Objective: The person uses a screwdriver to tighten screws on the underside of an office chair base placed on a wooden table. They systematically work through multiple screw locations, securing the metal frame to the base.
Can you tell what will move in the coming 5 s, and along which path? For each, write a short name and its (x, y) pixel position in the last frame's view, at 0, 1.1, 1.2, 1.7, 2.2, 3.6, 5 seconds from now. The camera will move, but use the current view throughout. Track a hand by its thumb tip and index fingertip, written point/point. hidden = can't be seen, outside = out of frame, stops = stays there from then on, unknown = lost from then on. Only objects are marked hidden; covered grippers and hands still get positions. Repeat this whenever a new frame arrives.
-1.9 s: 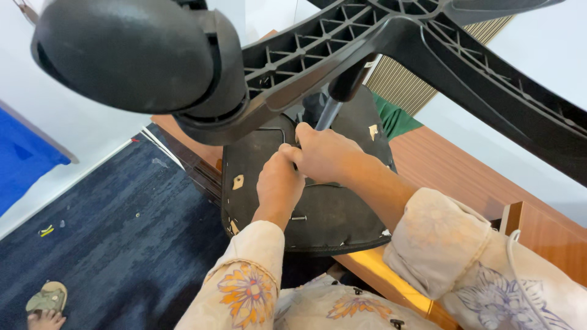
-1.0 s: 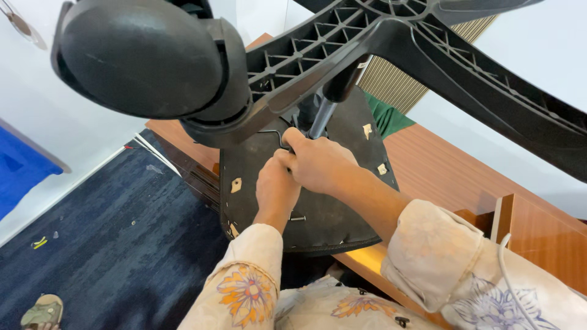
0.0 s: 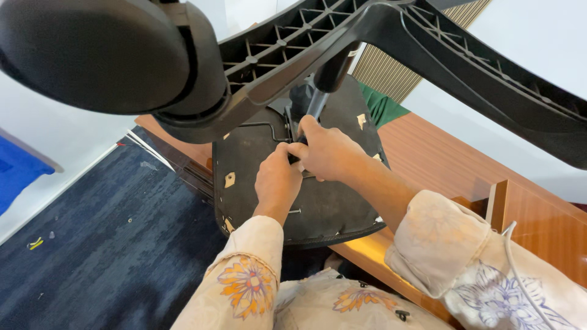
right hand: (294, 150)/(307, 139) (283, 147)/(291, 141) (286, 154)/(287, 146) (285, 145)/(297, 140) (289, 148)/(302, 141) (297, 160)/(292, 147) (306, 177)/(306, 164)

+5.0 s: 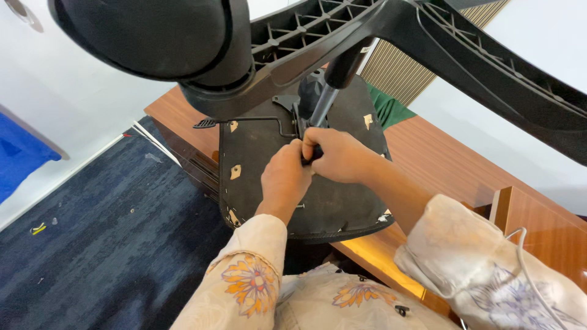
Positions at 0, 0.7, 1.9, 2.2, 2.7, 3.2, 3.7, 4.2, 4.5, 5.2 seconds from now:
black-handled screwdriver: (311, 154) (308, 149) (313, 148) (309, 147) (312, 148) (311, 146) (314, 148) (313, 148) (312, 145) (320, 144)
left hand: (313, 166)/(304, 154) (304, 161)/(291, 153) (312, 156)/(299, 133) (420, 237)/(424, 182) (278, 246)/(277, 230) (253, 258)/(252, 248) (250, 253)/(249, 244) (250, 252)/(250, 244) (251, 255)/(250, 248) (260, 260)/(258, 256)
right hand: (312, 169)/(312, 157) (305, 161)/(305, 137) (311, 155)/(305, 139) (310, 147)/(305, 132) (314, 147)/(308, 134) (313, 148)/(307, 136) (316, 149)/(310, 136) (317, 148)/(311, 135) (316, 144)/(310, 132) (327, 139)/(322, 129)

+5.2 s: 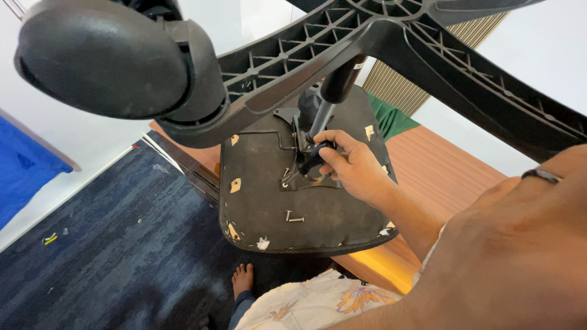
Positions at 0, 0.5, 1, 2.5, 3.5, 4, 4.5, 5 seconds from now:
black-handled screwdriver: (315, 157) (310, 157) (322, 151) (298, 159) (296, 158) (307, 162) (310, 163) (309, 158)
left hand: (259, 271)/(257, 266) (340, 268)/(342, 257) (314, 158)/(313, 152) (301, 169)/(288, 166) (302, 171)/(291, 166) (313, 167)/(307, 165) (312, 170)/(310, 166) (308, 168)/(297, 166)
right hand: (321, 152)/(316, 142) (318, 151)/(312, 140) (314, 156)/(308, 137) (297, 164)/(292, 143) (302, 158)/(291, 136) (302, 164)/(303, 156) (303, 161)/(317, 149) (300, 162)/(312, 143)

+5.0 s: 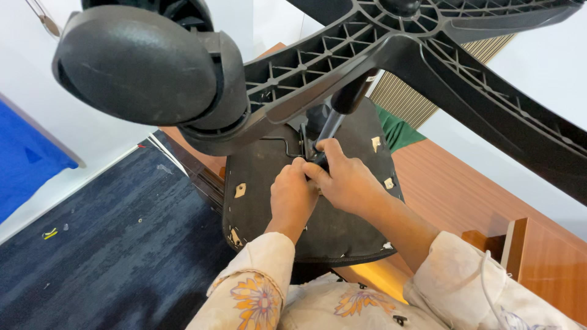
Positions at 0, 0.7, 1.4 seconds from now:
right hand: (308, 169)/(322, 151) (311, 169)/(319, 165) (309, 172)/(318, 162)

